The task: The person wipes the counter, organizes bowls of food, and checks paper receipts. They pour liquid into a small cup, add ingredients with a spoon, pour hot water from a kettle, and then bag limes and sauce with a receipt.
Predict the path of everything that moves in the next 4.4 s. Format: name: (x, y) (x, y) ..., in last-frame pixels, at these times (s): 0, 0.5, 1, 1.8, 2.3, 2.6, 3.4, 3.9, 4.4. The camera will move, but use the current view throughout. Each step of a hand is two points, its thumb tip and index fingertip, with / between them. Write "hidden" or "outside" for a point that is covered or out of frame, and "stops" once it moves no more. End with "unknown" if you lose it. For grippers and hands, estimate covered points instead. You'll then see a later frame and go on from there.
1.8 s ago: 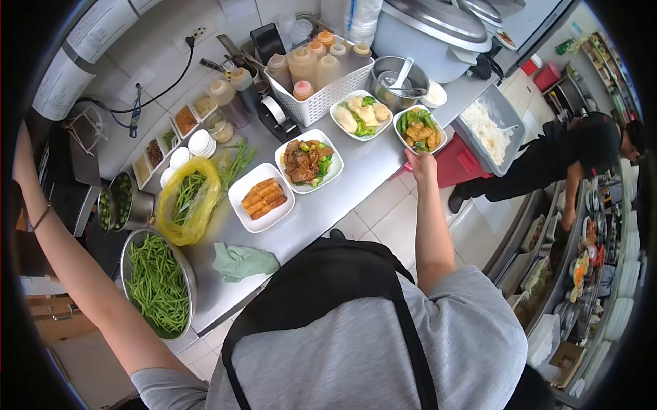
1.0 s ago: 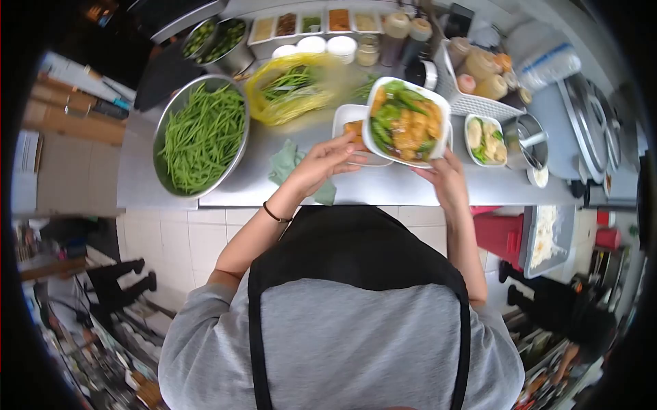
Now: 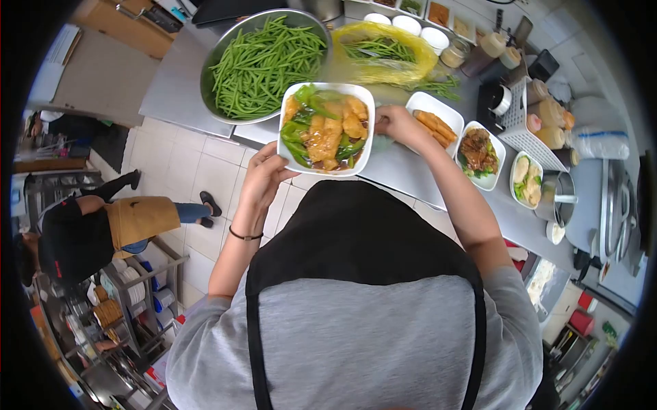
white bowl of fried pieces with greens in sauce: (326, 128) (336, 144) (338, 143) (328, 141) (327, 138) (331, 137) (334, 133) (334, 133) (331, 114)
green cleaning cloth: (381, 133) (357, 101) (365, 100) (374, 98) (384, 109) (392, 129) stops
left hand: (284, 155)/(292, 140) (296, 163)/(304, 152) (300, 158)/(308, 147) (291, 162)/(298, 151) (286, 163)/(294, 149) (288, 160)/(297, 147) (294, 155)/(303, 142) (294, 153)/(303, 141) (292, 138)/(300, 127)
right hand: (376, 125)/(374, 123) (360, 90)/(361, 92) (349, 107)/(347, 100) (377, 111)/(379, 103) (390, 95)/(393, 94) (389, 89)/(383, 83) (374, 102)/(366, 98) (392, 105)/(378, 107) (385, 106)/(376, 100)

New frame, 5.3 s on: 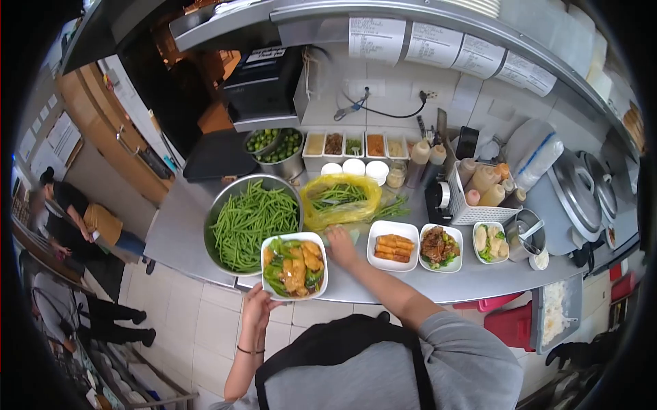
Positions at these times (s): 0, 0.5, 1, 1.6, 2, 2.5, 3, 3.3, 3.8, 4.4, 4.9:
white bowl of fried pieces with greens in sauce: (295, 266) (320, 264) (347, 258) (334, 253) stops
green cleaning cloth: (349, 238) (357, 287) (344, 303) (466, 285) (389, 307) (468, 276) stops
white paper receipt: (376, 41) (376, 41) (376, 41) (376, 41) (376, 41) (376, 41) (376, 41) (376, 41) (372, 41) (328, 53) (327, 46)
left hand: (269, 289)/(273, 278) (288, 276)/(296, 268) (317, 269)/(324, 265) (311, 263)/(314, 260) (300, 266)/(300, 257) (333, 311)/(336, 302) (328, 358)/(323, 352) (340, 261)/(337, 237) (385, 78)/(395, 31) (344, 81)/(318, 32) (401, 305)/(406, 291)
right hand: (326, 244)/(328, 230) (356, 276)/(355, 266) (352, 287)/(348, 273) (459, 284)/(468, 278) (401, 306)/(393, 301) (463, 284)/(465, 272) (455, 315)/(457, 319) (454, 315)/(455, 320) (459, 333)/(458, 337) (445, 316)/(444, 318) (455, 303)/(451, 305)

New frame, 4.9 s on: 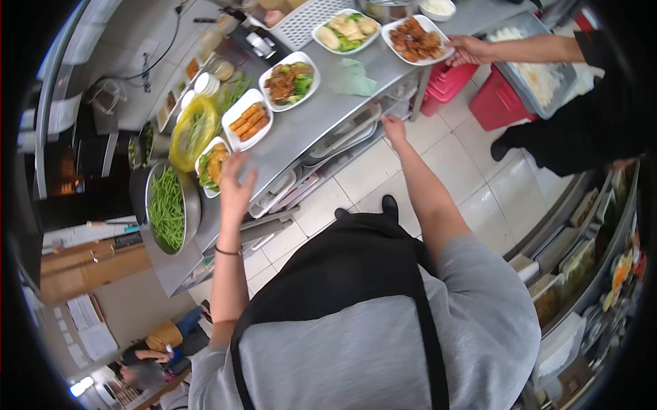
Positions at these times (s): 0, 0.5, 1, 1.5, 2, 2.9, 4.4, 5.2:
white bowl of pale pieces with broccoli: (346, 32) (346, 32) (346, 32) (346, 32) (346, 32) (346, 32) (195, 111) (161, 253)
small brown clip: hidden hidden hidden hidden (352, 146) outside (193, 66) (149, 241)
left hand: (253, 169)/(246, 153) (294, 198)/(293, 183) (309, 199)/(307, 183) (271, 214)/(269, 199) (235, 223)/(235, 212) (328, 63)/(336, 62) (177, 147)/(183, 132) (165, 261)/(166, 257)
right hand: (381, 112)/(382, 116) (365, 108)/(365, 103) (351, 115)/(348, 112) (353, 110)/(352, 109) (351, 143)/(353, 140) outside (211, 67)/(196, 99) (236, 88)/(246, 86)

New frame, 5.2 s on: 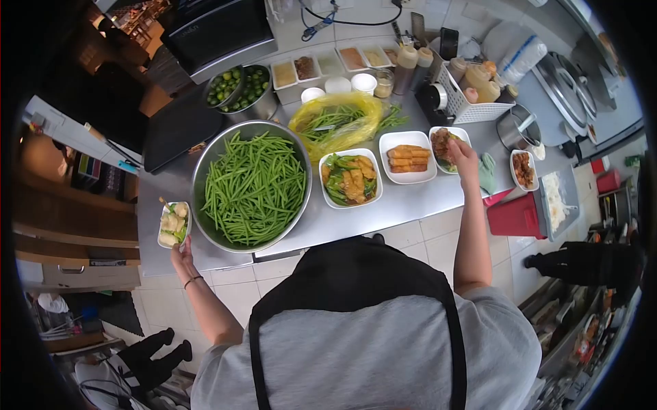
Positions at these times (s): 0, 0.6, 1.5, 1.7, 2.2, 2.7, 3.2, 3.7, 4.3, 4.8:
white bowl of pale pieces with broccoli: (174, 224) (172, 204) stops
small white bowl of rice: (538, 151) (538, 151) (546, 148) (561, 149) (439, 146) (187, 238) (195, 234) (185, 217) stops
small brown clip: (163, 201) hidden hidden hidden hidden (171, 176) stops
left hand: (177, 238)/(178, 233) (166, 224)/(167, 226) (367, 64)/(356, 56) (474, 111)/(469, 107) (430, 155)/(419, 134) (184, 257)/(188, 246) (193, 242)/(195, 237) (183, 234)/(180, 228) (363, 205)/(361, 219) (400, 181)/(396, 171)
right hand: (452, 139)/(449, 139) (525, 154)/(527, 153) (540, 150)/(555, 144) (556, 154)/(570, 142) (454, 171)/(447, 116) (272, 213)/(252, 152) (414, 146)/(429, 114) (459, 169)/(466, 152) (432, 182)/(428, 183) (439, 178)/(432, 168)

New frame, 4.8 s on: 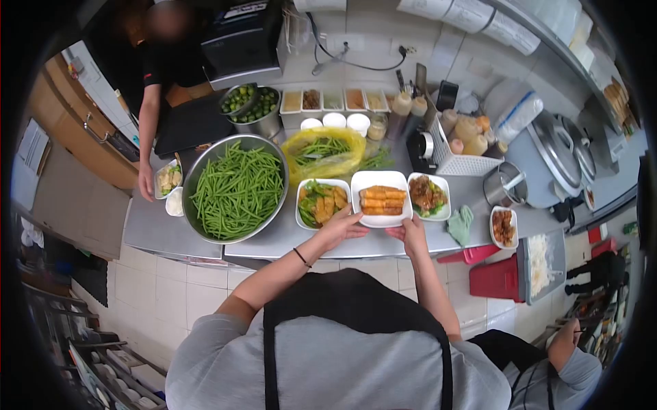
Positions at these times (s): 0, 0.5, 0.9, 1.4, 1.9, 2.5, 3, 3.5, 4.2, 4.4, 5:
white dish of spring rolls: (382, 200) (231, 179) (153, 232) (172, 229) (167, 134) stops
left hand: (361, 211)/(363, 204) (210, 211)/(214, 191) (150, 250)/(149, 246) (167, 239)/(168, 236) (158, 148)/(157, 140) (293, 5)/(297, 1) (299, 4)/(301, 1) (293, 1)/outside (260, 20)/(268, 14) (258, 90)/(264, 80) (237, 161)/(249, 155)
right hand: (404, 217)/(400, 208) (360, 200)/(359, 185) (365, 194)/(364, 186) (358, 182)/(359, 176) (366, 60)/(377, 38) outside unknown

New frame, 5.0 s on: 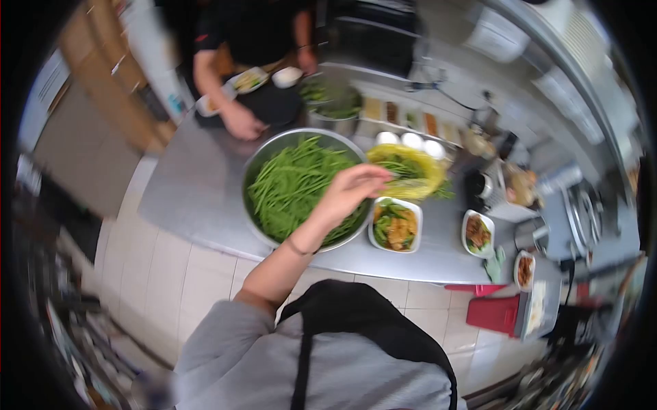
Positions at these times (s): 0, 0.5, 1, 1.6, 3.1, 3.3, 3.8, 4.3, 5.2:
green cleaning cloth: (495, 266) (495, 266) (495, 266) hidden (500, 264) (496, 264) (512, 228) (480, 272) (502, 251)
white bowl of brown meat with broccoli: (477, 234) (477, 234) (477, 234) (477, 234) (477, 234) (477, 234) (479, 235) (483, 239) (449, 232)
white paper receipt: (557, 86) (557, 86) (557, 86) (531, 68) hidden hidden (516, 53) (516, 53) hidden
left hand: (379, 177)/(387, 173) (426, 159)/(432, 157) (495, 47)/(488, 42) (502, 9)/(493, 4) (480, 147)/(477, 145) (469, 241)/(464, 233) (466, 243)/(465, 236) (467, 245)/(468, 240) (435, 250)/(436, 244)
right hand: (424, 344)/(416, 348) (475, 287)/(468, 283) (551, 118)/(541, 106) (535, 82)/(528, 79) (506, 258)/(507, 252) (498, 267)/(500, 263) (504, 225)/(513, 222) (479, 273)/(481, 261) (488, 253)/(499, 246)

